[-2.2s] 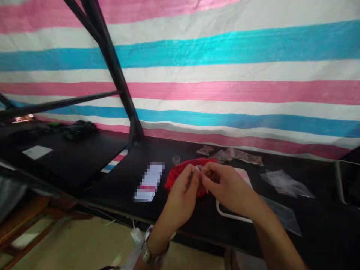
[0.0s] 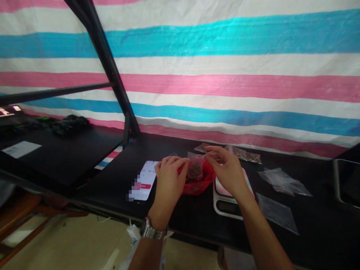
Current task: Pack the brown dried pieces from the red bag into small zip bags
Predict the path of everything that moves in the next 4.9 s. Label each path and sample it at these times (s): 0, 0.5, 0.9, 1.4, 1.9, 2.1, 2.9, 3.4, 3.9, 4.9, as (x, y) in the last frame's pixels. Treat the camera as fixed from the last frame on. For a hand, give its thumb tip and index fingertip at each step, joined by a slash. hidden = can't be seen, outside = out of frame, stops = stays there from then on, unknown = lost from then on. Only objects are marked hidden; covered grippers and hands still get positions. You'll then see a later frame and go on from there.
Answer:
small clear zip bag: (195, 166) (192, 166) (188, 165) (186, 162) (188, 159) (192, 159) (194, 159) (206, 148) (282, 175) (280, 174)
small clear zip bag: (249, 157) (249, 157) (249, 157) (249, 157) (249, 157) (249, 157) (249, 157) (249, 157) (249, 157) (267, 154)
left hand: (185, 163)/(190, 162) (185, 165)/(190, 165) (185, 164)/(190, 163) (180, 165)/(186, 160) (179, 166)/(187, 156) (181, 165)/(188, 156) (186, 164)/(189, 159) (180, 161)/(181, 156) (175, 161)/(175, 156) (171, 161)/(173, 159)
right hand: (206, 155)/(202, 150) (201, 155)/(198, 151) (196, 155)/(194, 150) (195, 168)/(190, 171) (198, 164)/(193, 156) (201, 165)/(197, 155) (203, 164)/(200, 155) (211, 156)/(210, 150) (291, 180)/(288, 178) (271, 152)/(267, 158)

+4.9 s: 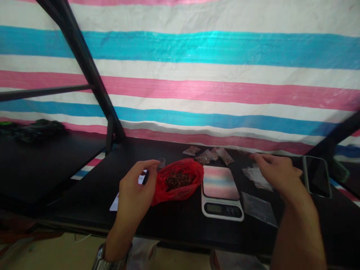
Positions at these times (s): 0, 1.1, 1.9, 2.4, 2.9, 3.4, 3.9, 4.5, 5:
small clear zip bag: (248, 155) (191, 179) (188, 183) (186, 183) (186, 182) (188, 176) (179, 170) (174, 174) (180, 163)
left hand: (156, 167)/(159, 165) (189, 181)/(188, 193) (188, 176)/(188, 188) (187, 180)/(185, 194) (188, 178)/(187, 192) (189, 180)/(183, 192) (175, 174)/(175, 186) (166, 174)/(165, 183) (168, 167)/(172, 173)
right hand: (252, 153)/(249, 158) (186, 169)/(189, 184) (181, 178)/(187, 184) (180, 175)/(185, 184) (183, 176)/(184, 181) (186, 175)/(190, 184) (187, 168)/(192, 178) (181, 176)/(188, 183) (182, 160)/(183, 163)

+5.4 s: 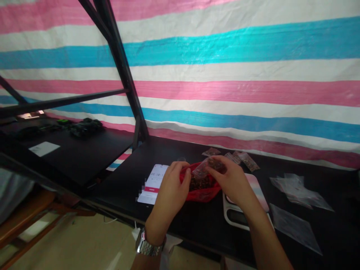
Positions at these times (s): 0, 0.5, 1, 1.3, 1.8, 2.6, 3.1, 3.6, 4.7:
small clear zip bag: (209, 166) (204, 168) (203, 169) (206, 166) (205, 163) (208, 165) (261, 151) (285, 180) hidden
small clear zip bag: (249, 161) (249, 161) (249, 161) (249, 161) (249, 161) (249, 161) (249, 161) (249, 161) (241, 160)
left hand: (187, 169)/(191, 167) (193, 173)/(198, 172) (192, 172)/(197, 171) (192, 171)/(197, 169) (194, 170)/(198, 169) (196, 172)/(202, 172) (180, 163)/(184, 160) (168, 165)/(171, 162) (192, 166)/(195, 165)
right hand: (207, 166)/(207, 158) (209, 164)/(204, 153) (211, 162)/(207, 155) (214, 164)/(209, 148) (210, 169)/(204, 169) (211, 170)/(206, 171) (263, 160)/(270, 154) (285, 178)/(283, 172) (250, 163)/(247, 161)

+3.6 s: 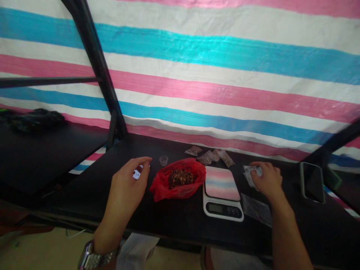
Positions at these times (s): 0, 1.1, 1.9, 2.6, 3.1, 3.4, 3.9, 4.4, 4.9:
small clear zip bag: (226, 157) (218, 157) (190, 169) (187, 176) (174, 174) (168, 174) (175, 173) (177, 164) (182, 158)
left hand: (148, 164)/(152, 161) (173, 165)/(177, 163) (203, 164)/(187, 166) (197, 170)/(184, 169) (184, 173)/(174, 166) (179, 171)/(168, 164) (182, 172)/(176, 157) (178, 166)/(173, 154) (167, 169)/(170, 157)
right hand: (253, 171)/(251, 166) (226, 160)/(224, 158) (194, 177)/(191, 178) (191, 176)/(188, 177) (185, 175)/(183, 175) (181, 174)/(176, 173) (183, 177)/(180, 166) (191, 159)/(189, 159) (190, 157)/(193, 150)

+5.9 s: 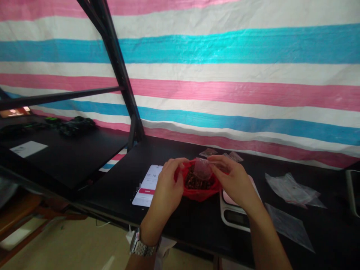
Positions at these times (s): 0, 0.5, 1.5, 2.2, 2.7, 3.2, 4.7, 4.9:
small clear zip bag: (202, 167) (203, 162) (278, 157) (281, 185) (284, 186) stops
small clear zip bag: (236, 157) (236, 157) (236, 157) (236, 157) (235, 156) hidden (216, 177) (219, 175)
left hand: (179, 172)/(189, 164) (182, 169)/(188, 163) (181, 163)/(183, 159) (180, 162)/(182, 159) (167, 164)/(171, 162) (171, 164)/(176, 166) (211, 177)/(215, 164) (215, 174)/(216, 176)
right hand: (209, 163)/(206, 159) (209, 157)/(207, 155) (274, 164)/(282, 158) (287, 185)/(281, 172) (231, 154)/(230, 153) unknown

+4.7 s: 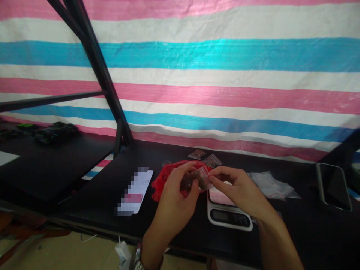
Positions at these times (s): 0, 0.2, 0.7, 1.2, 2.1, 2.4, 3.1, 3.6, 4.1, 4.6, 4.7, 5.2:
small clear zip bag: (196, 179) (198, 177) (197, 173) (193, 170) (184, 168) (184, 170) (188, 176) (181, 173) (179, 168) stops
left hand: (194, 179)/(197, 166) (197, 176)/(198, 177) (200, 174)/(200, 182) (189, 175)/(192, 182) (164, 174)/(166, 171) (163, 172)/(168, 168) (177, 171)/(180, 169) (175, 171)/(180, 171) (175, 171)/(178, 165) (174, 173)/(179, 172) stops
right hand: (208, 178)/(204, 180) (203, 176)/(203, 180) (198, 179)/(200, 183) (201, 164)/(201, 166) (195, 165)/(190, 163) (197, 165)/(190, 163) (196, 164)/(190, 163) (192, 163)/(189, 158) (190, 165)/(188, 164) (187, 167)/(186, 168) stops

